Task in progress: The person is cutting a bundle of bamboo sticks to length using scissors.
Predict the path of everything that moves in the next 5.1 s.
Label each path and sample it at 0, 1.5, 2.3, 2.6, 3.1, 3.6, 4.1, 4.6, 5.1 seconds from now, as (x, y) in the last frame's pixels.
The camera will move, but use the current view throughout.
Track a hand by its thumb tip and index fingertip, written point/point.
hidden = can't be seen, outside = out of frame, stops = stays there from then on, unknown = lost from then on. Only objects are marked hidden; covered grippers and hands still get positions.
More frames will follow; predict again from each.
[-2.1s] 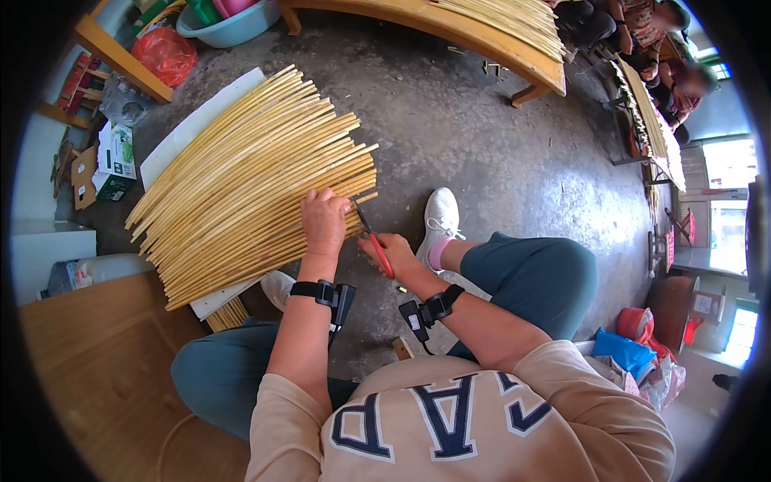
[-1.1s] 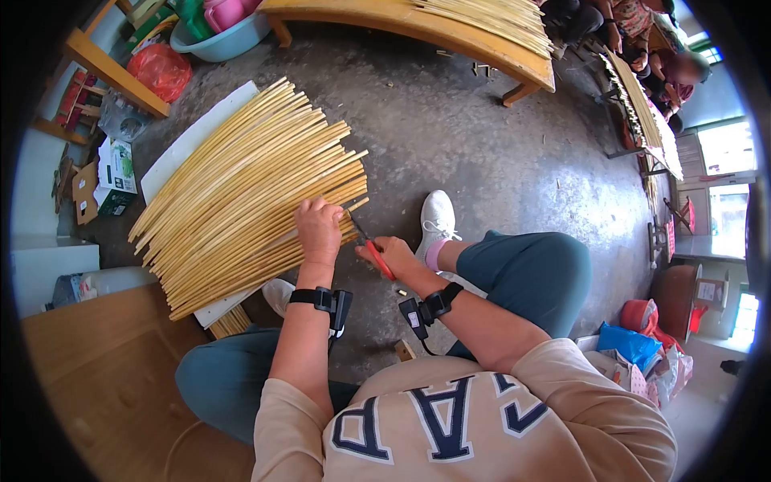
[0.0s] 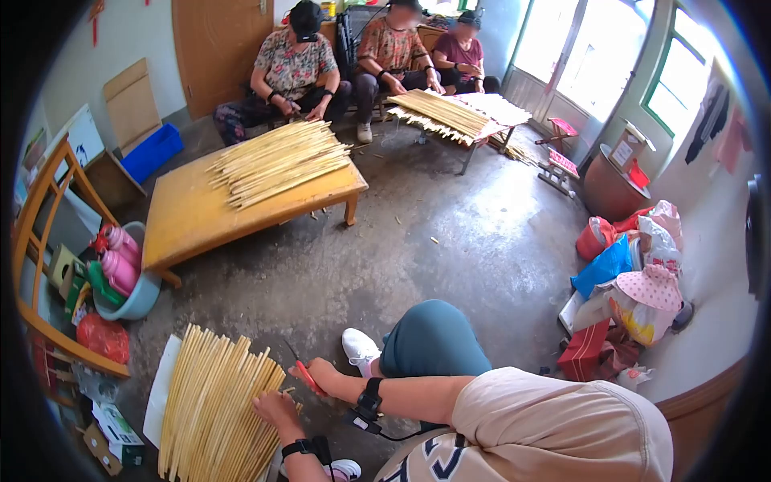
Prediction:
red-handled scissors: (302, 368) (265, 364) (261, 369) (258, 372) (253, 354) (247, 348) (250, 348) (244, 356) (275, 353)
left hand: (281, 393)/(276, 394) (303, 405)/(291, 404) (309, 415)/(300, 411) (313, 416)/(308, 414) (313, 434)/(298, 429) (304, 441)/(297, 435) (306, 441)/(301, 436) (307, 440)/(300, 431) (269, 423)/(256, 415)
right hand: (288, 366)/(309, 382) (248, 362)/(267, 383) (241, 369)/(262, 387) (240, 372)/(258, 387) (234, 347)/(254, 370) (225, 340)/(245, 363) (228, 329)/(246, 357) (222, 343)/(241, 365) (258, 350)/(278, 369)

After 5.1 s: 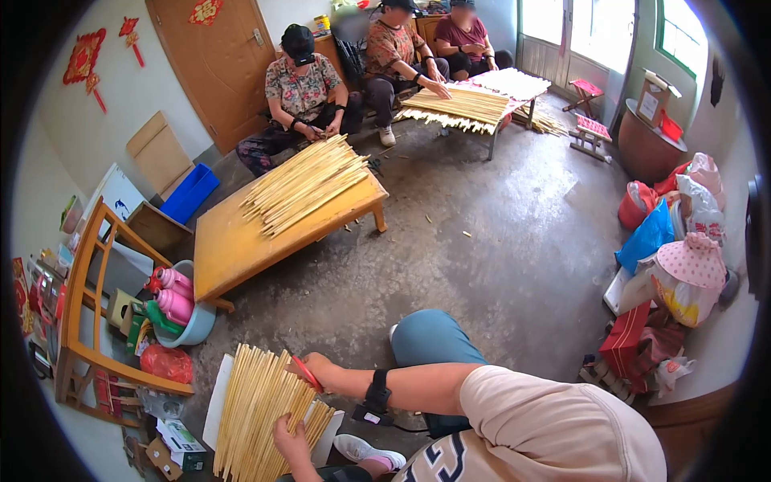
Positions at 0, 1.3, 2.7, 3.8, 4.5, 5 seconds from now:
red-handled scissors: (299, 364) (322, 374) (309, 373) stops
right hand: (284, 362)/(302, 377) (301, 372)/(317, 378) (294, 375)/(313, 384) stops

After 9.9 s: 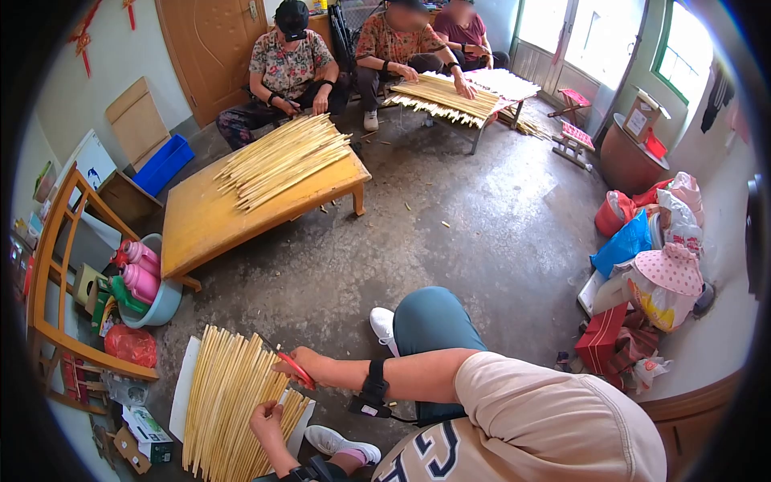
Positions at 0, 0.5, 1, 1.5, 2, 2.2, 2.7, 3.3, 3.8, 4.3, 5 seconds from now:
red-handled scissors: (287, 359) (287, 359) (286, 359) (286, 359) (287, 359) (287, 358) (292, 355) (320, 354) (323, 396) (317, 399) (317, 399)
left hand: (279, 405)/(273, 401) (278, 405)/(273, 402) (278, 405)/(273, 402) (279, 405)/(274, 402) (278, 405)/(274, 402) (279, 405)/(273, 402) (278, 405)/(272, 403) (266, 398)/(261, 395) (280, 389)/(277, 387) stops
right hand: (270, 362)/(290, 372) (270, 363)/(290, 372) (271, 363)/(289, 372) (270, 364)/(289, 372) (272, 363)/(290, 373) (271, 362)/(291, 372) (273, 361)/(289, 370) (306, 359)/(321, 366) (311, 399)/(331, 403) (306, 403)/(325, 404) (308, 404)/(324, 404)

